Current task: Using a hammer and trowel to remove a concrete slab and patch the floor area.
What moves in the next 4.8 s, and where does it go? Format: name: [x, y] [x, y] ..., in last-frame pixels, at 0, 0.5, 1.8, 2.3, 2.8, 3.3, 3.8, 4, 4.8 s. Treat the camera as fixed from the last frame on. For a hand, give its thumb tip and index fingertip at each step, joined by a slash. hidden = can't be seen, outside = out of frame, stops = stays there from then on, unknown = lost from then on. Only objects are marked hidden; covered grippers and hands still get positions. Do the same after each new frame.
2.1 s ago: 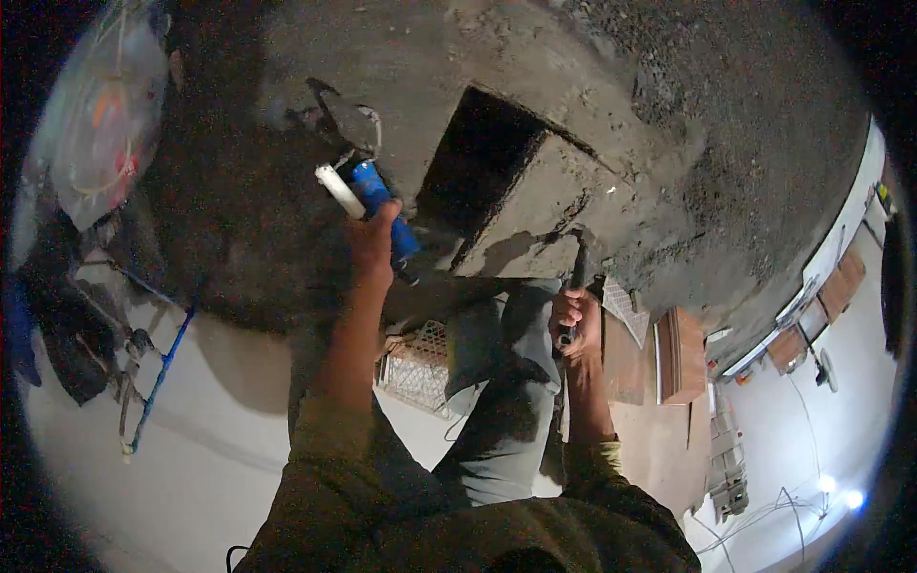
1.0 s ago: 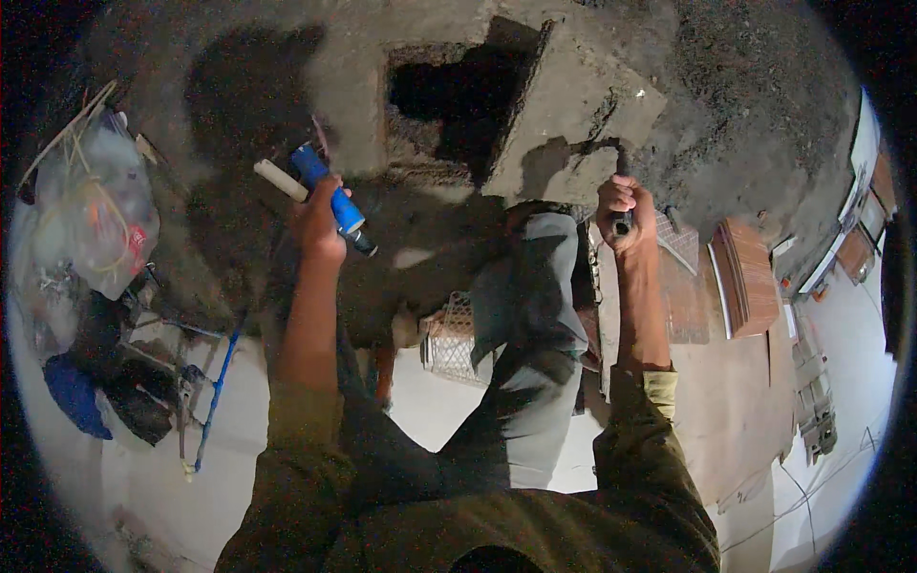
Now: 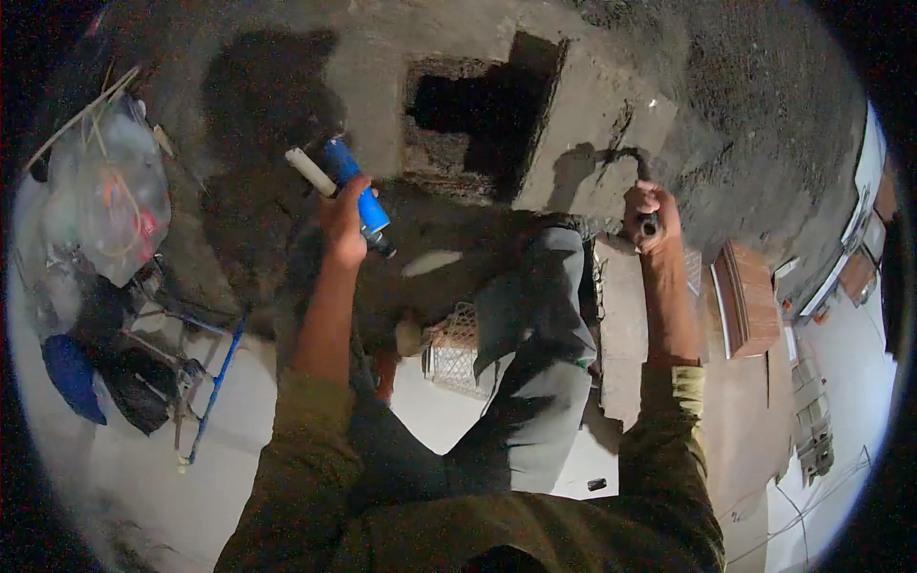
square concrete slab: [590, 136] [606, 130] [620, 120] [636, 125] [625, 126] [617, 123] [607, 123] stops
claw hammer with dark handle: [645, 186] [654, 162] [668, 147] [661, 161] [637, 155] [634, 155] [635, 147] [657, 161] [660, 175]
blue-handled trowel: [341, 155] [339, 171] [327, 177] [344, 164] [337, 167] [309, 168] [255, 141] [278, 142] [290, 145]
white-handled hand tool: [319, 179] [319, 190] [305, 197] [321, 188] [318, 191] [289, 193] [245, 148] [269, 151] [272, 151]
left hand: [365, 181]/[356, 178] [359, 194]/[355, 192] [353, 198]/[352, 194] [361, 191]/[361, 190] [356, 194]/[357, 193] [329, 188]/[333, 186] [270, 154]/[255, 151] [285, 157]/[273, 157] [298, 157]/[278, 151]
right hand: [643, 183]/[655, 197] [652, 143]/[660, 155] [670, 152]/[667, 154] [659, 144]/[663, 148] [639, 141]/[643, 146] [640, 141]/[643, 144] [643, 142]/[646, 145] [653, 166]/[651, 171] [661, 184]/[653, 189]

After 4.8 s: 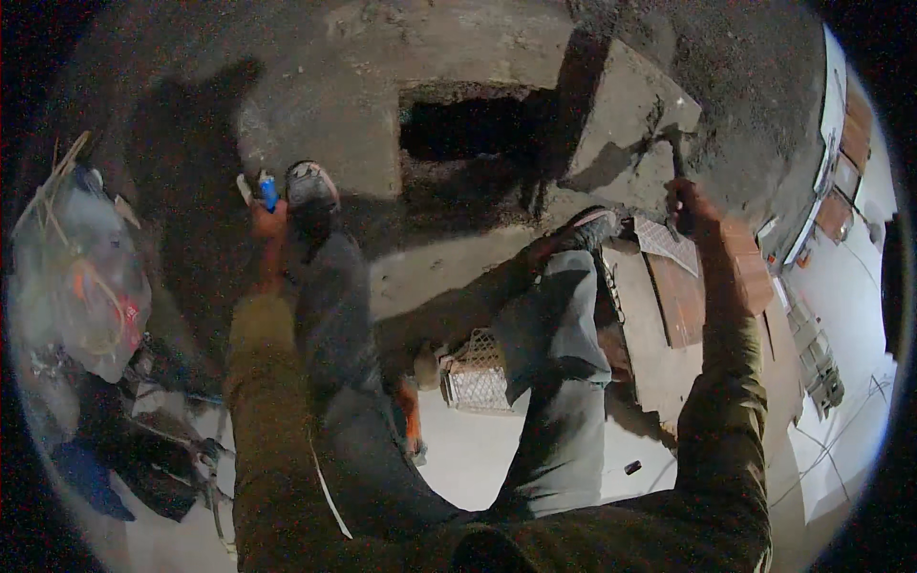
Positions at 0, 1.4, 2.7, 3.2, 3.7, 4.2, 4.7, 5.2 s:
claw hammer with dark handle: [678, 172] [659, 172] stops
blue-handled trowel: [266, 183] [521, 300] [466, 273] [484, 264] [423, 277] [397, 187] [448, 223] [455, 257]
white-handled hand tool: [246, 193] [222, 207] stops
left hand: [279, 196]/[253, 192] [533, 346]/[527, 351] [534, 448]/[527, 440] [519, 429]/[512, 425] [523, 445]/[513, 438] [505, 431]/[492, 428] [522, 423]/[514, 422] [513, 428]/[510, 421]
right hand: [679, 181]/[671, 186] [580, 287]/[558, 306] [491, 287]/[498, 283] [468, 289]/[471, 284] [418, 299]/[415, 293] [420, 193]/[402, 195] [441, 229]/[446, 216] [449, 266]/[452, 248]

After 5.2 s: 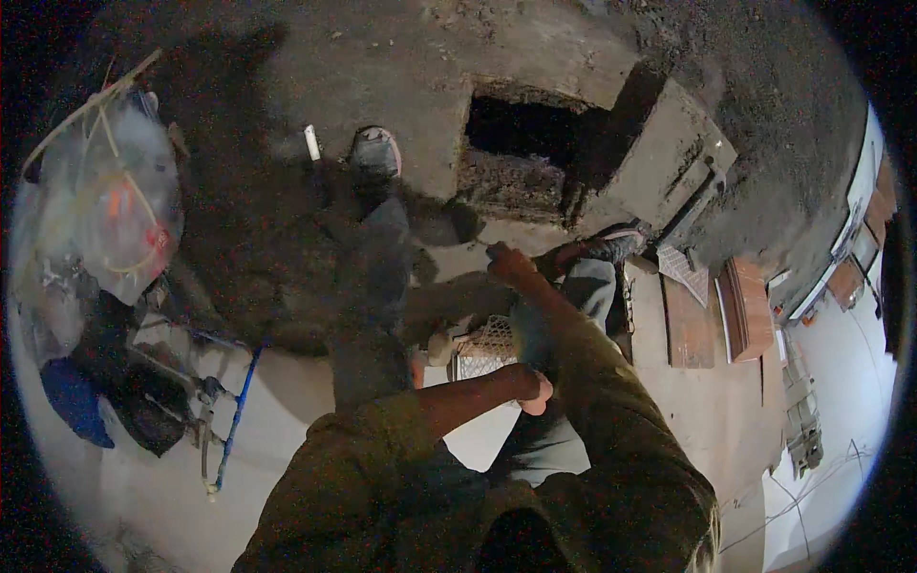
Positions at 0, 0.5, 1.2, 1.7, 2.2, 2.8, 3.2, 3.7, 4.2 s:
blue-handled trowel: [490, 249] [463, 249] [517, 234] [486, 227] [512, 144] [579, 134] [578, 157] [588, 147] [538, 233]
left hand: [518, 404]/[516, 398] [512, 403]/[511, 398] [521, 397]/[517, 388] [513, 395]/[510, 394] [522, 385]/[516, 385] [539, 404]/[537, 400] [551, 389]/[544, 390] [530, 387]/[524, 382] [520, 392]/[520, 382]
right hand: [483, 256]/[489, 241] [466, 267]/[476, 251] [515, 251]/[515, 236] [518, 237]/[519, 239] [512, 158]/[518, 162] [561, 128]/[553, 137] [572, 176]/[578, 180] [572, 142]/[566, 146] [523, 227]/[523, 238]

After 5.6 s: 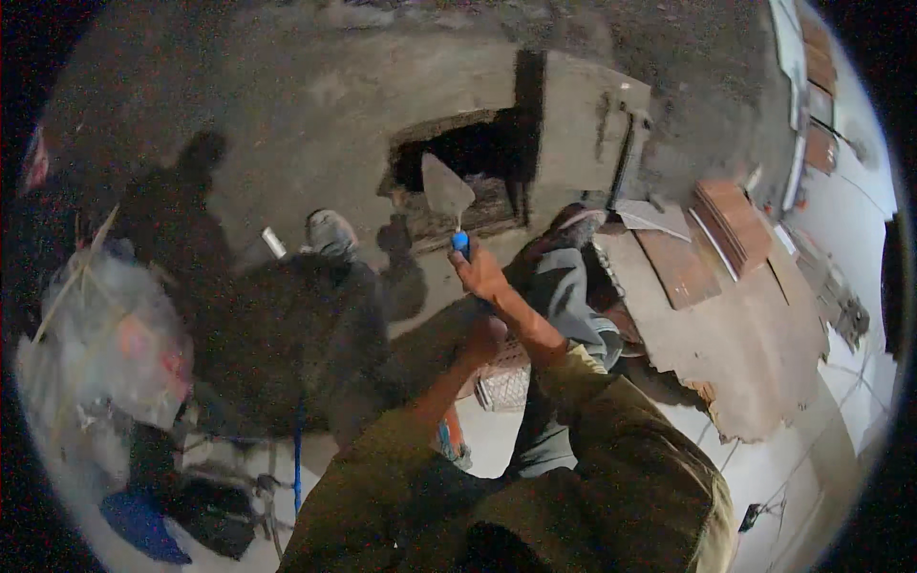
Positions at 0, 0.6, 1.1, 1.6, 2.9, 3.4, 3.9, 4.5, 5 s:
square concrete slab: [590, 132] [590, 132] [590, 132] [590, 132] [731, 159] [697, 200] [575, 196] [540, 174] [532, 166]
claw hammer with dark handle: [623, 158] [735, 176] [743, 171] [722, 166] [721, 170] [705, 237] [630, 238] [598, 224] [583, 206]
blue-handled trowel: [458, 235] [488, 240] [505, 304] [509, 334] [490, 350] [487, 343] [446, 348] [427, 351] [416, 344]
left hand: [501, 326]/[511, 326] [508, 239]/[506, 241] [528, 303]/[526, 306] [533, 333]/[529, 336] [511, 350]/[510, 353] [508, 344]/[507, 347] [470, 346]/[473, 349] [449, 348]/[455, 353] [444, 348]/[449, 348]
right hand: [455, 259]/[463, 250] [633, 208]/[640, 206] [661, 178]/[664, 188] [680, 172]/[684, 173] [660, 136]/[666, 143] [626, 171]/[634, 178] [526, 193]/[528, 194] [500, 202]/[489, 201] [506, 197]/[495, 193]

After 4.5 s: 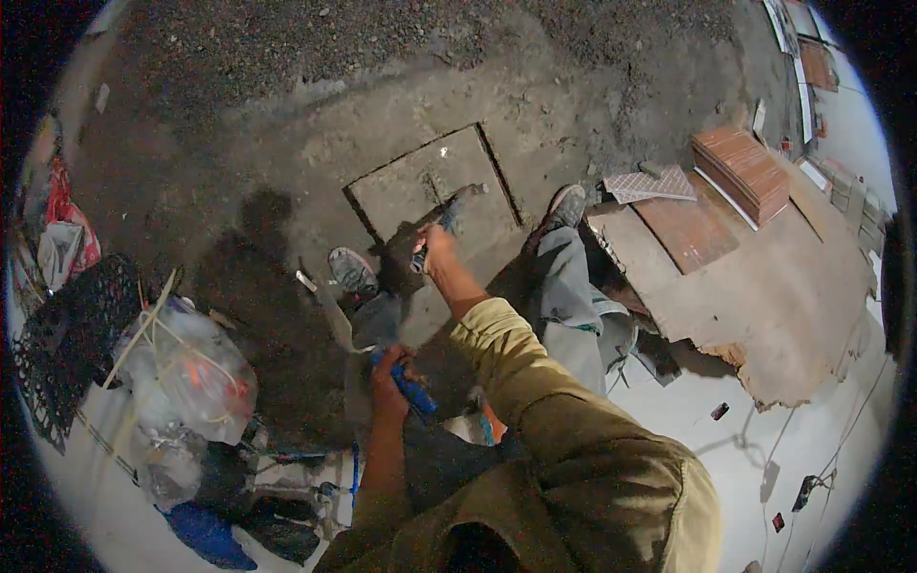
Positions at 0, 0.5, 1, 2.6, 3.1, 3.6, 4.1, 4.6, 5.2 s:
claw hammer with dark handle: [444, 222] [447, 214] [444, 216] [452, 210] [449, 214] [451, 203] [611, 178] [721, 171] [762, 95]
blue-handled trowel: [377, 355] [368, 352] [367, 356] [355, 359] [307, 308] [304, 321] hidden hidden outside
white-handled hand tool: [307, 282] [307, 282] [307, 282] [307, 282] [307, 282] hidden hidden hidden outside
left hand: [392, 350]/[401, 354] [390, 351]/[397, 352] [386, 353]/[391, 355] [346, 359]/[361, 358] [318, 300]/[324, 301] [308, 312]/[310, 313] [319, 415]/[323, 413] [390, 278]/[396, 280] outside
right hand: [426, 229]/[417, 231] [438, 222]/[428, 223] [432, 221]/[428, 222] [442, 217]/[442, 223] [474, 203]/[467, 203] [464, 197]/[477, 198] [603, 201]/[604, 176] [700, 197]/[694, 199] [722, 92]/[719, 104]

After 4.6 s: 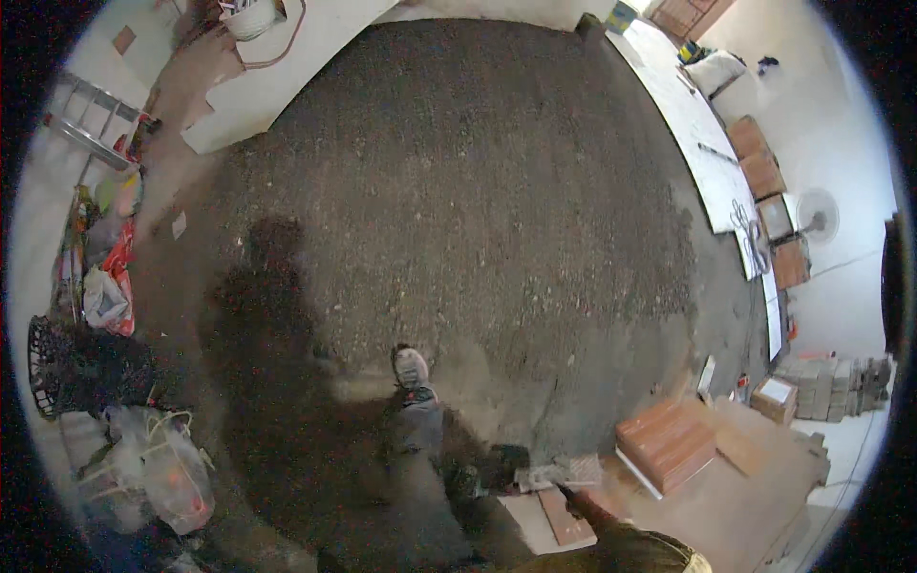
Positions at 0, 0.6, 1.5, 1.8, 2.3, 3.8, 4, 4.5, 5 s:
claw hammer with dark handle: [562, 490] [607, 434] [659, 214] [651, 119] [593, 31] hidden hidden outside outside
blue-handled trowel: hidden [320, 353] [443, 137] [487, 127] [469, 96] [389, 29] [403, 16] [464, 1] [439, 1]
white-handled hand tool: hidden [350, 293] [487, 90] [510, 77] [479, 57] [400, 5] outside outside [405, 7]
left hand: [324, 508]/[328, 510] [334, 358]/[339, 369] [454, 140]/[457, 151] [499, 129]/[504, 135] [480, 95]/[475, 101] [392, 29]/[383, 28] [413, 16]/[407, 18] outside/[472, 1] [397, 23]/[394, 26]
right hand: [560, 498]/[559, 497] [592, 422]/[590, 430] [652, 238]/[657, 242] [657, 147]/[662, 148] [612, 56]/[612, 59] [513, 16]/[511, 18] [522, 16]/[520, 18] outside/[468, 0] [447, 1]/[449, 3]

